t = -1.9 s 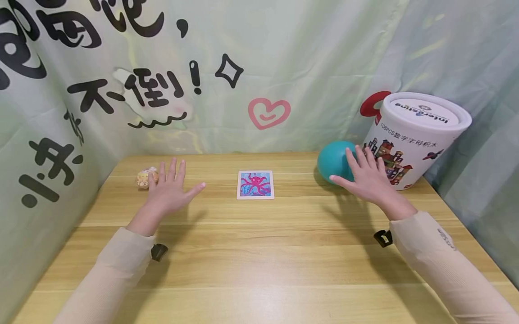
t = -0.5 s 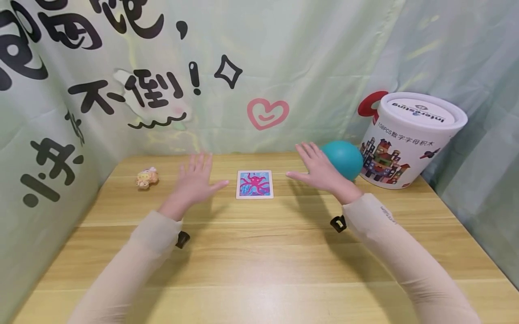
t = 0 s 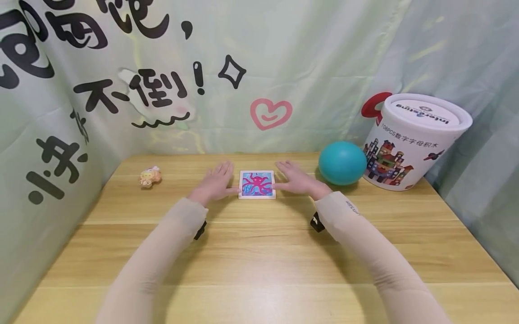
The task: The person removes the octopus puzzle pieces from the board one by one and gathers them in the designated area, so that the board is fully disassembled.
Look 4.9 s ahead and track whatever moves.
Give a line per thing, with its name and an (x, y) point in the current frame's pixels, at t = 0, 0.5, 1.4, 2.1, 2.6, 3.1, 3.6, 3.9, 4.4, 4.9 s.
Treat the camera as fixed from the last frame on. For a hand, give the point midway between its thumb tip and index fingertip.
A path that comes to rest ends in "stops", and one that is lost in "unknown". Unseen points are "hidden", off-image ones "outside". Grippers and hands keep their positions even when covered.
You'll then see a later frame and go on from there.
wooden octopus puzzle board: (257, 184) (257, 185) (252, 197) (236, 220) (230, 228) stops
blue corner puzzle piece with pink tip: (247, 176) (247, 176) (241, 188) (225, 210) (218, 218) stops
blue and pink edge puzzle piece: (257, 176) (257, 176) (251, 188) (236, 209) (229, 216) stops
blue corner puzzle piece with tentacle: (267, 176) (267, 176) (262, 188) (246, 208) (241, 216) stops
edge puzzle piece with pink stripes: (247, 184) (247, 184) (241, 197) (224, 221) (218, 229) stops
pink octopus face puzzle piece: (257, 184) (257, 184) (252, 196) (236, 218) (230, 226) stops
left hand: (241, 176) (249, 183) (242, 197) (225, 220) unknown
right hand: (278, 174) (273, 185) (269, 199) (255, 223) (250, 231) (245, 226) (229, 220) (226, 221) stops

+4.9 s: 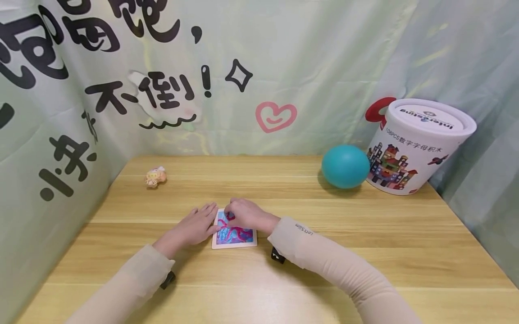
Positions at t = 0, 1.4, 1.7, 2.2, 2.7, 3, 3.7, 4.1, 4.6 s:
blue corner puzzle piece with pink tip: (223, 216) (222, 215) (223, 214) (243, 205) (270, 205) (278, 205) stops
right hand: (229, 222) (228, 216) (229, 213) (249, 202) (278, 201) (284, 201) (284, 201) (267, 197) (242, 211)

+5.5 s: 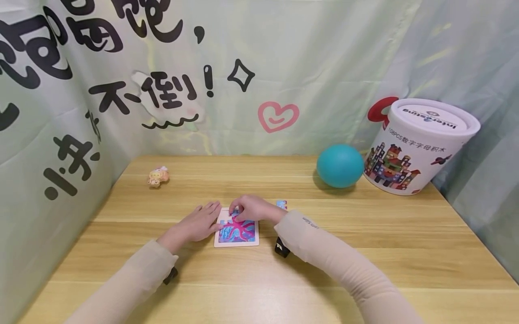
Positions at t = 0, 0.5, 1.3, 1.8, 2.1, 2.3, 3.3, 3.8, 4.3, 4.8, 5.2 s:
blue and pink edge puzzle piece: (235, 214) (237, 213) (236, 212) (237, 211) (246, 206) (262, 204) (306, 205) stops
right hand: (236, 219) (236, 219) (236, 217) (239, 212) (250, 203) (264, 200) (308, 201) (285, 199) (254, 215) (249, 221) (249, 218)

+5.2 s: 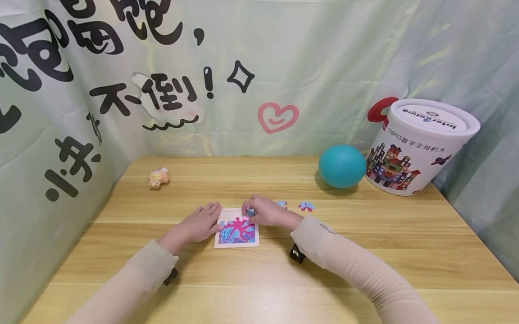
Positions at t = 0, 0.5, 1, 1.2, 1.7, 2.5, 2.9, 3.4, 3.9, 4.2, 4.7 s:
blue corner puzzle piece with tentacle: (251, 213) (247, 214) (282, 205) (308, 204) (337, 207) stops
right hand: (249, 219) (251, 211) (289, 201) (315, 200) (345, 204) (339, 204) (296, 205) (246, 221) (233, 228) stops

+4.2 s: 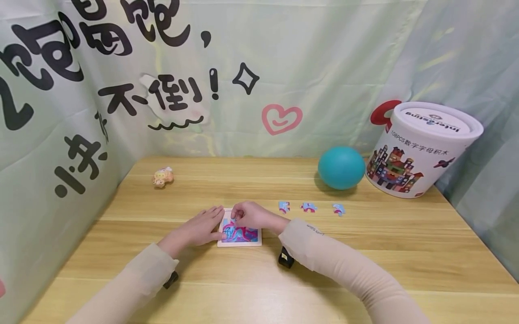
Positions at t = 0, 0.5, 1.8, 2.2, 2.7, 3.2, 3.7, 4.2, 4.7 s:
edge puzzle piece with pink stripes: (230, 225) (230, 224) (287, 228) stops
right hand: (238, 224) (237, 223) (295, 224) (294, 225) (289, 221) (262, 218) (247, 224) stops

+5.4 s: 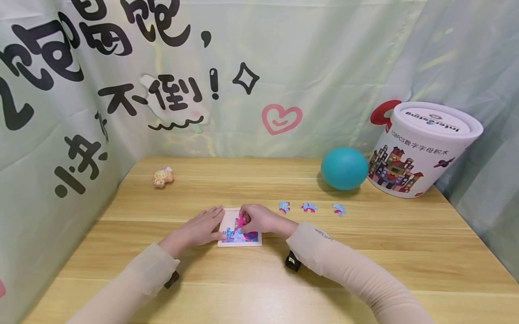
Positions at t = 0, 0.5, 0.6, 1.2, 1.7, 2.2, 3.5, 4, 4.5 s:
pink octopus face puzzle piece: (241, 223) (241, 223) (240, 223) (240, 223) (252, 215) (289, 213) (313, 226) (314, 229) hidden
right hand: (244, 227) (245, 228) (245, 227) (247, 223) (260, 215) (298, 213) (320, 223) (297, 217) (265, 223)

